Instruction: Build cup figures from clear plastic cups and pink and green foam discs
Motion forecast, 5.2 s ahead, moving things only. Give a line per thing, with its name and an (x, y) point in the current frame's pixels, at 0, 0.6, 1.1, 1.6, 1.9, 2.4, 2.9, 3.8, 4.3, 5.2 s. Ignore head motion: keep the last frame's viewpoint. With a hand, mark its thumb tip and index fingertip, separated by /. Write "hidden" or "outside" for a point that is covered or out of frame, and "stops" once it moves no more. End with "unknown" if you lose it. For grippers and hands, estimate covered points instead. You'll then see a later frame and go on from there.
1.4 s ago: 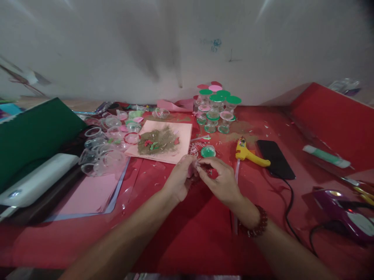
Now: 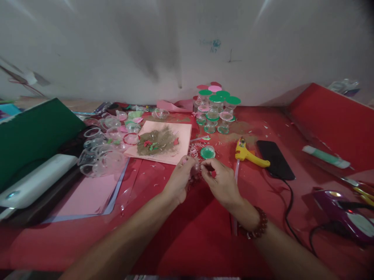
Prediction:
right hand: (203, 169)/(200, 169) (204, 168)/(202, 169) (204, 163)/(203, 167) (202, 166)/(199, 166) (200, 167)/(199, 166) (204, 165)/(203, 168) (204, 161)/(204, 168) (207, 158)/(207, 159) (200, 167)/(200, 165) (203, 169)/(198, 167)

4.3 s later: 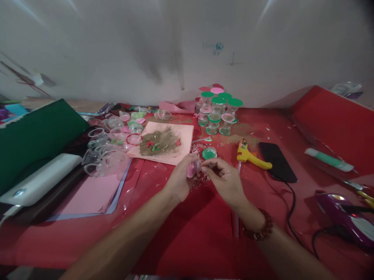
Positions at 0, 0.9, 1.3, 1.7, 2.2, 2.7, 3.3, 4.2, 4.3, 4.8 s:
left hand: (200, 158)/(197, 163) (200, 161)/(197, 167) (199, 163)/(198, 170) (200, 161)/(199, 164) (203, 162)/(202, 157) (199, 154)/(197, 154) (201, 161)/(197, 164) (198, 156)/(198, 157) (199, 157)/(199, 157) (203, 159)/(203, 158)
right hand: (203, 168)/(202, 166) (205, 170)/(200, 168) (205, 168)/(201, 167) (207, 168)/(199, 163) (209, 165)/(204, 164) (204, 168)/(202, 169) (210, 165)/(207, 166) (201, 170)/(201, 161) (201, 170)/(200, 158) (206, 164)/(201, 161)

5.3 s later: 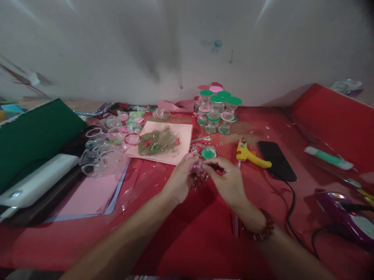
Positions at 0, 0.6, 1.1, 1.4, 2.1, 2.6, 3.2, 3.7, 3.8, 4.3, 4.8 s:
right hand: (204, 166)/(202, 164) (208, 167)/(205, 168) (206, 166)/(203, 165) (209, 167)/(205, 167) (209, 166)/(204, 167) (211, 168)/(206, 170) (208, 166)/(204, 167) (211, 168)/(206, 170) (211, 169)/(205, 171) (210, 169)/(205, 172) (203, 176)/(196, 179)

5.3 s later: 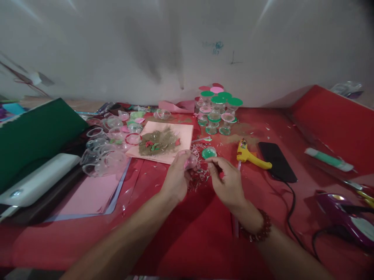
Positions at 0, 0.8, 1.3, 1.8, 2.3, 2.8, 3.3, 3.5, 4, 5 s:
clear plastic cup with pink foam disc: (192, 162) (196, 166) (196, 166) (197, 166) (198, 166) (197, 166) (196, 167) (196, 169) (196, 170) (197, 165)
left hand: (192, 153)/(192, 157) (199, 155)/(199, 157) (199, 156)/(199, 158) (200, 156)/(200, 157) (202, 158)/(200, 157) (200, 157)/(199, 156) (200, 157)/(199, 156) (200, 159)/(198, 160) (200, 161)/(198, 164) (202, 158)/(200, 158)
right hand: (210, 164)/(205, 162) (206, 167)/(202, 168) (203, 167)/(202, 162) (205, 166)/(201, 162) (207, 167)/(205, 172) (204, 167)/(202, 170) (203, 167)/(201, 170) (203, 170)/(200, 171) (204, 173)/(202, 171) (206, 167)/(203, 167)

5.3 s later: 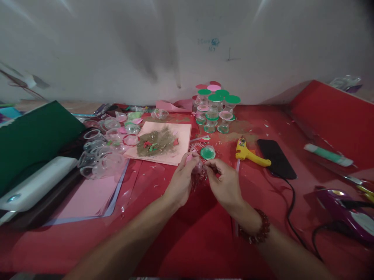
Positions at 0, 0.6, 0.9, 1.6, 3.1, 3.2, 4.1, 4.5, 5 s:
clear plastic cup with pink foam disc: (196, 165) (197, 168) (195, 166) (195, 166) (184, 157) (185, 158) (182, 154) (189, 157) (180, 153)
left hand: (201, 158)/(198, 157) (199, 157)/(200, 159) (195, 153)/(198, 156) (196, 154)/(197, 158) (180, 147)/(188, 147) (181, 146)/(190, 146) (175, 143)/(187, 142) (180, 145)/(193, 146) (172, 142)/(181, 142)
right hand: (207, 167)/(203, 168) (209, 170)/(205, 172) (209, 170)/(204, 173) (209, 170)/(205, 172) (199, 167)/(201, 163) (192, 177)/(193, 165) (197, 171)/(197, 169) (190, 175)/(188, 170) (218, 156)/(216, 159)

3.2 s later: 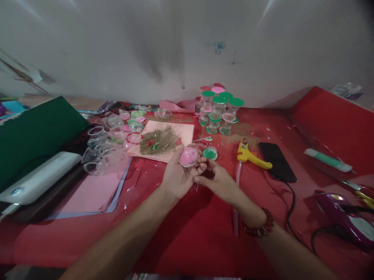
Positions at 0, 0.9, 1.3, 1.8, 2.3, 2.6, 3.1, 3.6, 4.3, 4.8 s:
clear plastic cup with pink foam disc: (189, 157) (186, 154) (193, 157) (184, 153) (177, 155) (193, 160) (199, 164) (197, 163) (191, 168) (190, 167)
left hand: (185, 145)/(194, 146) (179, 142)/(191, 142) (184, 145)/(197, 146) (176, 141)/(186, 142) (170, 144)/(181, 144) (186, 146)/(200, 150) (196, 148)/(206, 157) (195, 151)/(205, 155) (191, 155)/(196, 163) (186, 154)/(193, 164)
right hand: (195, 177)/(196, 164) (200, 170)/(200, 169) (194, 175)/(192, 169) (222, 157)/(220, 159) (224, 153)/(224, 154) (206, 166)/(205, 156) (206, 167)/(202, 159) (222, 157)/(216, 155) (214, 150)/(213, 154) (174, 140)/(168, 138)

